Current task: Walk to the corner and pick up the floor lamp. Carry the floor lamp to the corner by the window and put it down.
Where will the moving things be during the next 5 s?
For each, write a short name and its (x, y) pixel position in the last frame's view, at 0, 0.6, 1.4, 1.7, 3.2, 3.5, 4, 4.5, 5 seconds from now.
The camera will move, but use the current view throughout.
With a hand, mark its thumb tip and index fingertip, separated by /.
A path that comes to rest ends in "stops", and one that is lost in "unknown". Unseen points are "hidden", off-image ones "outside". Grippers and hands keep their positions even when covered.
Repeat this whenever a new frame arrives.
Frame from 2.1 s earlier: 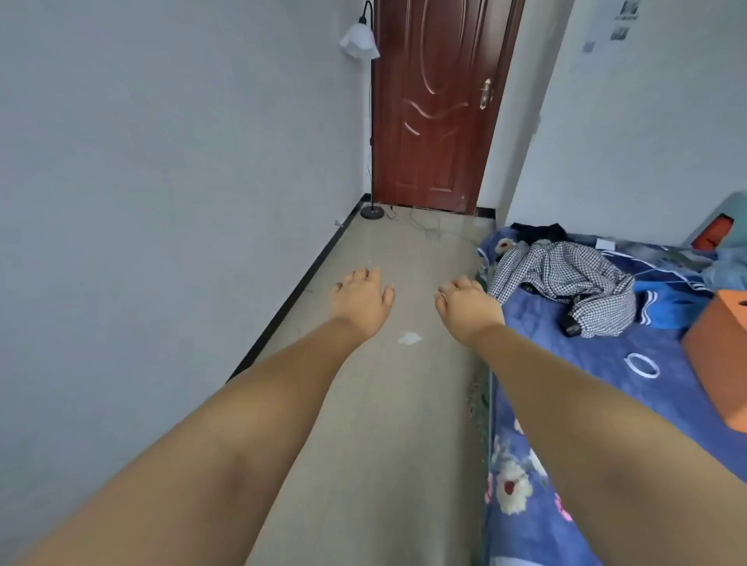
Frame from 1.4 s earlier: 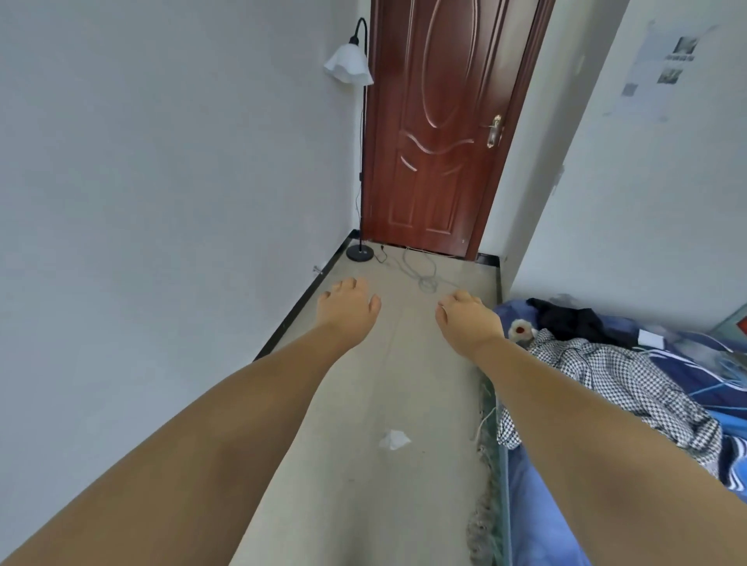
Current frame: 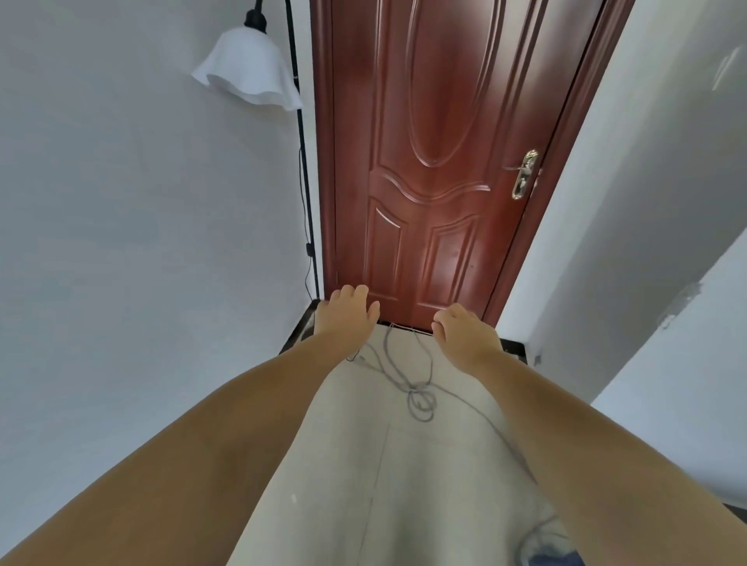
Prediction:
black floor lamp with white shade: (303, 175) (303, 175) (303, 175) (303, 175) (294, 211) (294, 200) (275, 215) (267, 348) outside
black power cord with inline switch: (309, 251) (309, 251) (309, 251) (306, 259) (299, 221) (292, 203) (268, 215) (240, 356) outside
left hand: (373, 302)/(362, 295) (350, 236)/(341, 238) (316, 252)/(301, 257) (311, 259)/(313, 264) (317, 215)/(317, 216) (314, 198)/(317, 198) (296, 211)/(312, 207) (282, 326)/(314, 323) outside
right hand: (437, 320)/(439, 324) (394, 236)/(396, 241) (339, 246)/(339, 252) (337, 271)/(332, 272) (316, 255)/(320, 257) (315, 246)/(323, 241) (312, 268)/(319, 262) (312, 387)/(318, 379) outside

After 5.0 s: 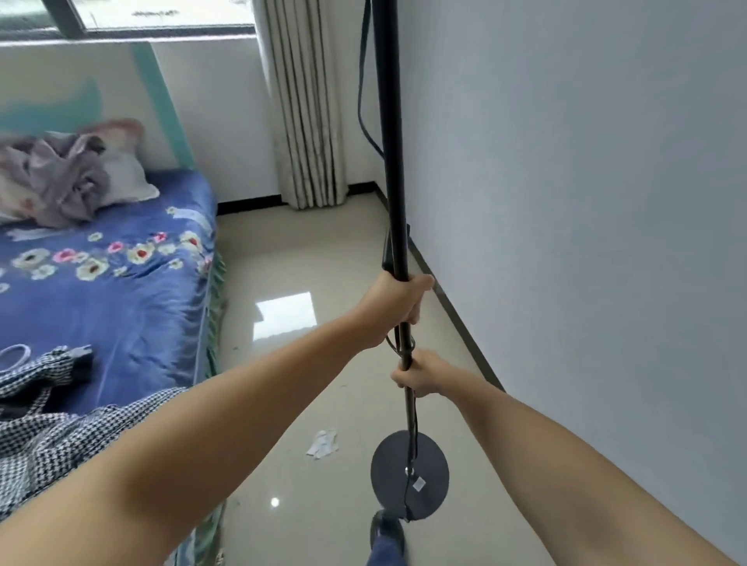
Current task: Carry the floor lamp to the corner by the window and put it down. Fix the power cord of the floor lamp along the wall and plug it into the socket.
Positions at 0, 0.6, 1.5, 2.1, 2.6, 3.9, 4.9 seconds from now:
black floor lamp with white shade: (399, 251) (301, 122) (311, 69) (351, 78) (364, 98) (361, 124) (361, 124)
black power cord with inline switch: (389, 251) (302, 114) (310, 62) (351, 70) (365, 91) (371, 142) (392, 143)
left hand: (428, 286)/(413, 306) (313, 131)/(298, 128) (314, 67)/(305, 63) (349, 68)/(342, 64) (364, 88)/(356, 85) (373, 139)/(375, 140) (392, 142)/(390, 148)
right hand: (399, 375)/(404, 383) (318, 211)/(321, 214) (314, 121)/(315, 121) (340, 109)/(341, 113) (355, 121)/(355, 120) (375, 166)/(375, 168) (395, 140)/(395, 146)

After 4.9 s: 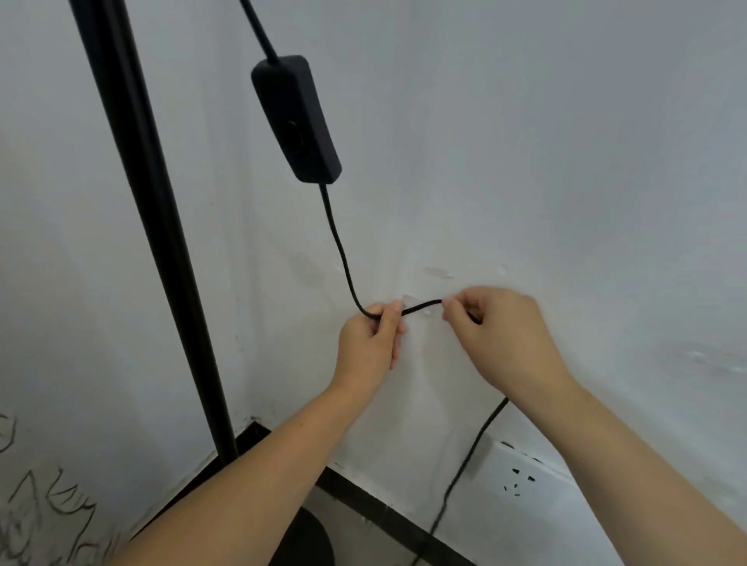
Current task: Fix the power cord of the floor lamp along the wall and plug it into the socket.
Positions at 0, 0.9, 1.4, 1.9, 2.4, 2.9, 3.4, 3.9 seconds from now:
black power cord with inline switch: (414, 308) (432, 319) (439, 321) (441, 316) (448, 321) (531, 330) (534, 340) (534, 351)
left hand: (395, 299)/(403, 333) (412, 301)/(426, 338) (386, 291)/(387, 320) (384, 300)/(391, 318) (394, 288)/(403, 312) stops
right hand: (448, 296)/(454, 326) (464, 413)/(453, 450) (516, 420)/(507, 463) (525, 383)/(511, 426) (543, 379)/(535, 411) outside outside outside

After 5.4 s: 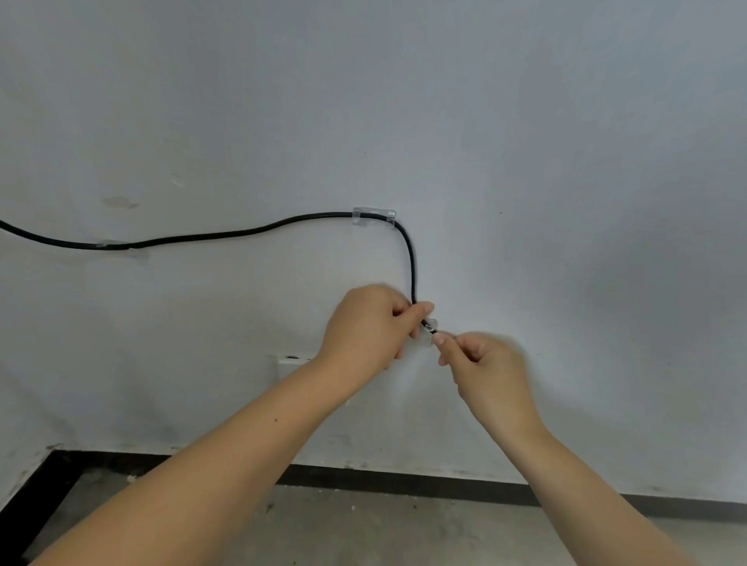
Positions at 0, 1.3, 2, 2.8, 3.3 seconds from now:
black power cord with inline switch: (315, 217) (357, 201) (372, 182) stops
left hand: (431, 296)/(415, 334) (303, 473)/(295, 499) (334, 472)/(324, 499) (334, 446)/(326, 454) (321, 446)/(323, 448)
right hand: (436, 331)/(441, 368) (381, 407)/(381, 428) (361, 447)/(358, 450) (384, 425)/(375, 439) (403, 445)/(400, 459)

